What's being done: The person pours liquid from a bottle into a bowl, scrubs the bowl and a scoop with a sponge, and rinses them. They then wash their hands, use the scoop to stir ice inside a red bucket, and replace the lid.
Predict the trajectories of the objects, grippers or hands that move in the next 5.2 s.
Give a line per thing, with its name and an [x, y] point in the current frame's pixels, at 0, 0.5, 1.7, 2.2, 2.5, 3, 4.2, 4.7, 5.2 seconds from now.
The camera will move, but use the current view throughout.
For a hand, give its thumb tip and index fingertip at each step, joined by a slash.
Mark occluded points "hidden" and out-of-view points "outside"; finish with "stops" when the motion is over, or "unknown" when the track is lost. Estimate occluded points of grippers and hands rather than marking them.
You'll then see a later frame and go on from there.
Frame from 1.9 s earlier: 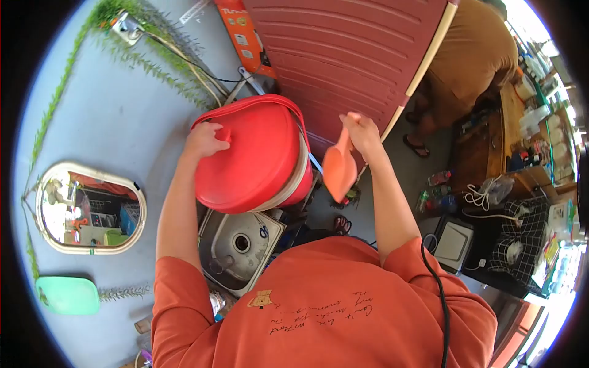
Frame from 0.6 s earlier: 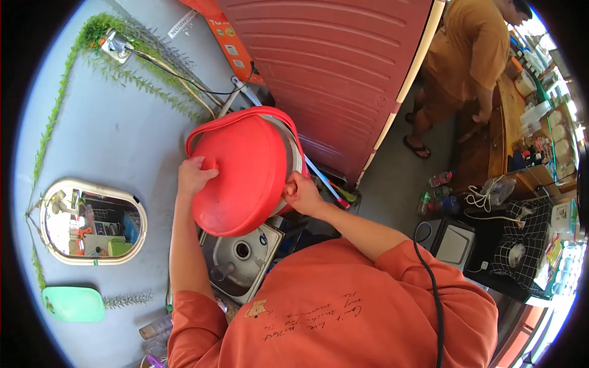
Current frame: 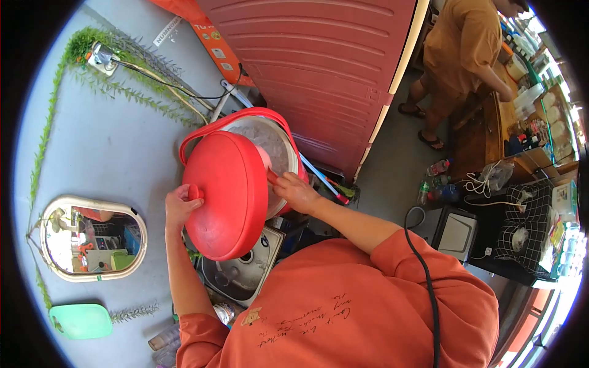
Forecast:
red round bucket lid: [225, 195] [239, 178] [236, 168] [222, 199] [198, 237] [177, 264] [180, 254] [176, 297] [179, 308]
pink-orange plastic scoop: [266, 164] hidden hidden [245, 143] stops
red bucket handle: [237, 115] [237, 115] [219, 125] [223, 125] [224, 137] [277, 221] [287, 220] stops
left hand: [200, 200]/[195, 187] [224, 181]/[207, 168] [225, 176]/[220, 157] [208, 215]/[203, 194] [182, 255]/[175, 232] [155, 282]/[146, 262] [154, 275]/[146, 258] [161, 320]/[152, 306] [167, 331]/[157, 318]
right hand: [283, 197]/[277, 192] [292, 172]/[292, 162] [262, 110]/[270, 107] [257, 117]/[262, 110] [259, 133]/[262, 122] [294, 221]/[287, 210] [237, 169]/[237, 164] [229, 168]/[229, 162] [227, 168]/[228, 165]

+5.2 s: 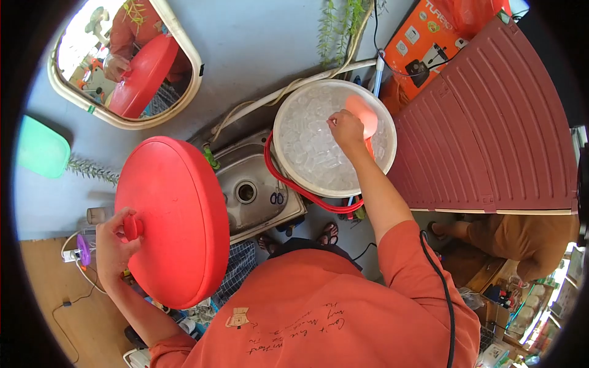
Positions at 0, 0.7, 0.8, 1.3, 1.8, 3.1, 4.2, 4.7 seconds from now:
red round bucket lid: [172, 222] [176, 226] [176, 225] [172, 233] [178, 226] [351, 135] stops
left hand: [136, 240]/[133, 216] [141, 243]/[137, 219] [141, 243]/[137, 219] [140, 251]/[136, 228] [144, 242]/[142, 217] [339, 135]/[353, 120] [335, 133]/[347, 114] [328, 131]/[340, 109]
right hand: [331, 122]/[332, 121] [330, 124]/[335, 119] [329, 125]/[335, 119] [326, 123]/[334, 115] [294, 132]/[296, 115] [397, 169]/[396, 163] [389, 167]/[390, 166] [395, 172]/[393, 171]

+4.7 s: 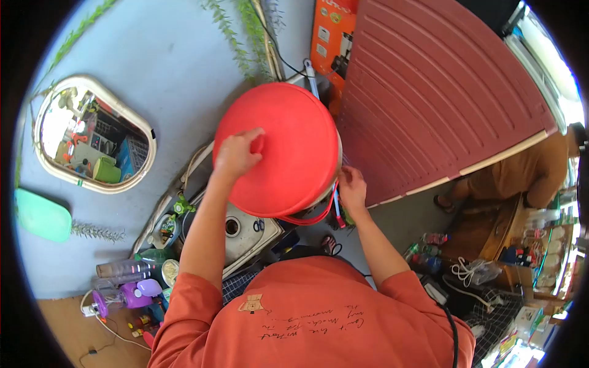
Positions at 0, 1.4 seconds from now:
left hand: [256, 155]/[261, 132] [286, 150]/[284, 135]
right hand: [342, 171]/[342, 170] [357, 169]/[367, 166]

